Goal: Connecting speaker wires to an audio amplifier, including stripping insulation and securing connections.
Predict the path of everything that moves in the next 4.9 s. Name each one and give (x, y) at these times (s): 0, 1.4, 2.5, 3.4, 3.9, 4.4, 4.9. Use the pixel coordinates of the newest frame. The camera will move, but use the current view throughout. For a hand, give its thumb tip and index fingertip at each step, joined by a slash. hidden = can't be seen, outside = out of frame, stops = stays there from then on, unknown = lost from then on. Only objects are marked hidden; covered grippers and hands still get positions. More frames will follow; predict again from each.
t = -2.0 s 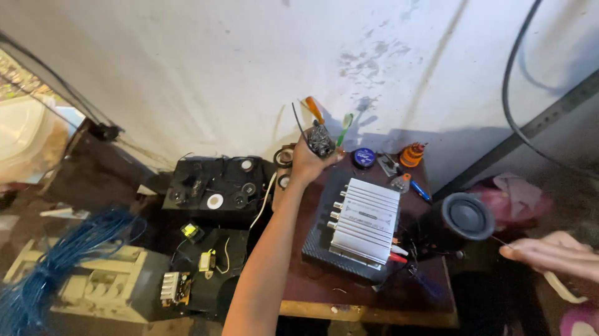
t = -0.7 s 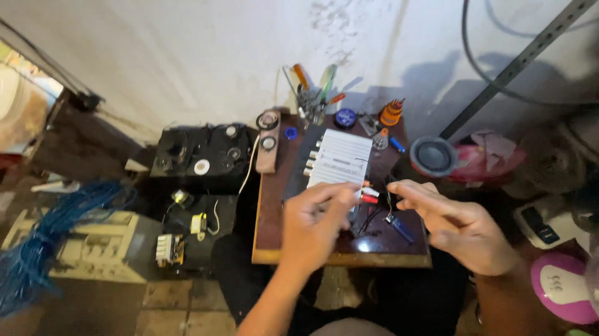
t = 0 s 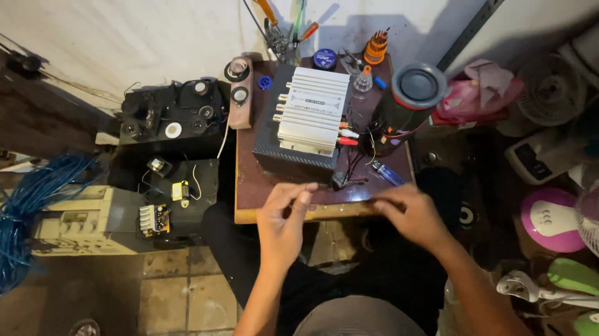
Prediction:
blue lighter: (387, 174) (354, 220) (376, 236) (385, 217) (381, 188) (384, 179) (387, 177)
short thin wire piece: (326, 189) (340, 212) (344, 213) (339, 208) (321, 207) (326, 202) (329, 206)
left hand: (305, 189)/(314, 185) (334, 213)/(334, 210) (338, 219)/(339, 215) (326, 216)/(326, 219) (316, 210)/(317, 214) (321, 205)/(325, 203) (319, 198)/(324, 196)
right hand: (374, 207)/(375, 197) (353, 202)/(350, 218) (350, 212)/(345, 209) (363, 207)/(365, 204) (372, 189)/(388, 178) (380, 180)/(382, 169) (343, 223)/(348, 207)

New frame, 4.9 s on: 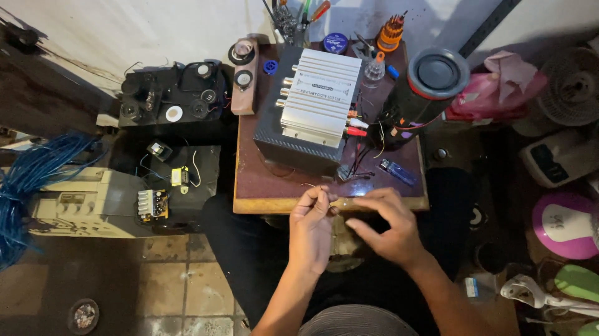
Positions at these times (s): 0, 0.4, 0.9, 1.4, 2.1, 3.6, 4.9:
left hand: (324, 191)/(329, 189) (327, 193)/(330, 190) (326, 195)/(330, 196) (315, 198)/(334, 187) (338, 206)/(349, 211) (333, 204)/(329, 183) (331, 202)/(329, 185)
right hand: (348, 219)/(354, 202) (340, 218)/(344, 214) (351, 212)/(350, 215) (355, 212)/(350, 218) (347, 213)/(346, 222) (342, 225)/(346, 213) (343, 214)/(347, 209)

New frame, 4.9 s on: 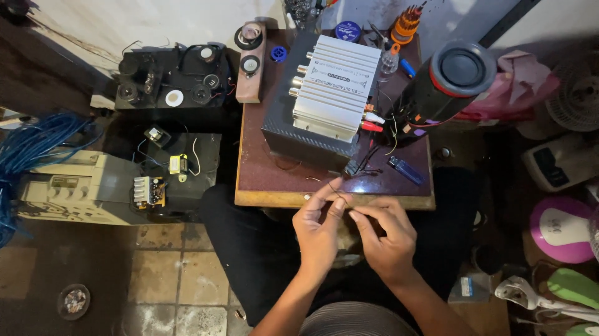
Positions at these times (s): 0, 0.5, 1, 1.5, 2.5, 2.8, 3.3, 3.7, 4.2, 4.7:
short thin wire piece: (346, 206) (352, 208) (348, 206) (355, 207) (358, 215) (359, 216) (358, 218) (354, 219) stops
left hand: (342, 198)/(340, 181) (348, 205)/(347, 197) (338, 200)/(343, 199) (350, 214)/(356, 216) (351, 215)/(361, 221) (354, 220)/(356, 217) (357, 219)/(359, 220) (354, 226)/(349, 224) (358, 221)/(350, 233) (349, 219)/(348, 222)
right hand: (353, 211)/(358, 206) (361, 211)/(359, 215) (358, 210)/(356, 217) (363, 205)/(359, 197) (364, 209)/(364, 213) (364, 208)/(363, 217) (361, 209)/(364, 217) (358, 215)/(364, 224) (364, 212)/(363, 220) (358, 213)/(367, 224)

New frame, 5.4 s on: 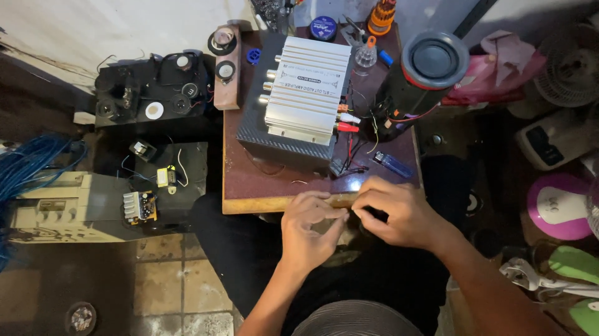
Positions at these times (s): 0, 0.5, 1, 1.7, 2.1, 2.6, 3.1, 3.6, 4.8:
short thin wire piece: (349, 209) (351, 191) (375, 154) (392, 142) (394, 142) (395, 141) (396, 140) (395, 141) (395, 155)
left hand: (344, 213)/(346, 210) (349, 197)/(343, 191) (376, 159)/(370, 151) (393, 144)/(387, 136) (394, 143)/(391, 137) (394, 143)/(391, 137) (394, 142)/(392, 139) (397, 146)/(397, 142) (390, 159)/(394, 156)
right hand: (354, 205)/(356, 212) (377, 158)/(374, 149) (386, 144)/(383, 142) (397, 142)/(395, 137) (397, 142)/(396, 138) (397, 140)/(395, 136) (406, 141)/(404, 135) (409, 135)/(400, 140) (402, 157)/(396, 157)

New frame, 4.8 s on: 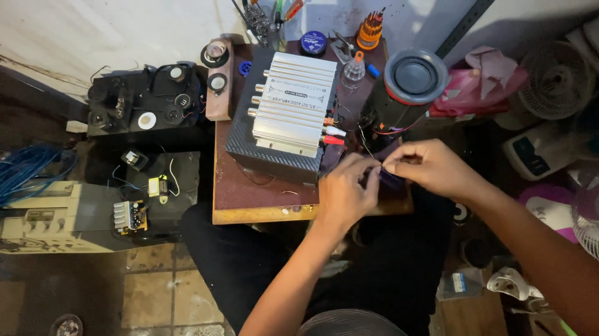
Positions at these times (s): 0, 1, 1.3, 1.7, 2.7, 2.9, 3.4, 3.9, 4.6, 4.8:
right hand: (388, 168)/(383, 168) (386, 164)/(387, 160) (389, 165)/(390, 153) (386, 164)/(387, 161) (392, 161)/(388, 163) (392, 164)/(385, 165) (382, 169)/(383, 166) (389, 166)/(390, 163) (381, 167)/(385, 166) (390, 170)/(393, 174)

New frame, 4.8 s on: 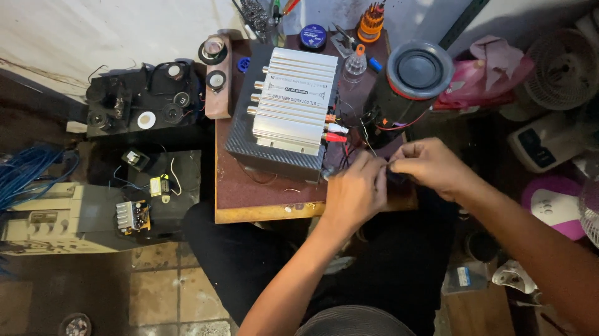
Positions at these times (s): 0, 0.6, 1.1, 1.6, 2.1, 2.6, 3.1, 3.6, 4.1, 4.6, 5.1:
short thin wire piece: (387, 165) (379, 159) (382, 163) (383, 162) (382, 160) (384, 167) (382, 168) (378, 161) (364, 161) (349, 185) (322, 189)
pale yellow speaker wire: (369, 144) (366, 141) (367, 141) (366, 140) (367, 141) (367, 146) (369, 145) (366, 136) (363, 131) (365, 141) (367, 147)
left hand: (383, 170)/(385, 166) (376, 167)/(378, 161) (378, 167)/(378, 162) (377, 166)/(377, 162) (379, 165)/(378, 161) (378, 170)/(381, 167) (370, 173)/(376, 170) (366, 164)/(375, 158) (357, 166)/(366, 156) (335, 201)/(342, 188) (288, 199)/(287, 194)
right hand: (395, 167)/(398, 171) (393, 159)/(383, 160) (387, 165)/(386, 163) (392, 158)/(395, 152) (385, 161)/(383, 161) (387, 166)/(393, 164) (393, 174)/(393, 177) (376, 164)/(371, 149) (363, 160)/(364, 155) (353, 179)/(349, 179) (356, 183)/(352, 180)

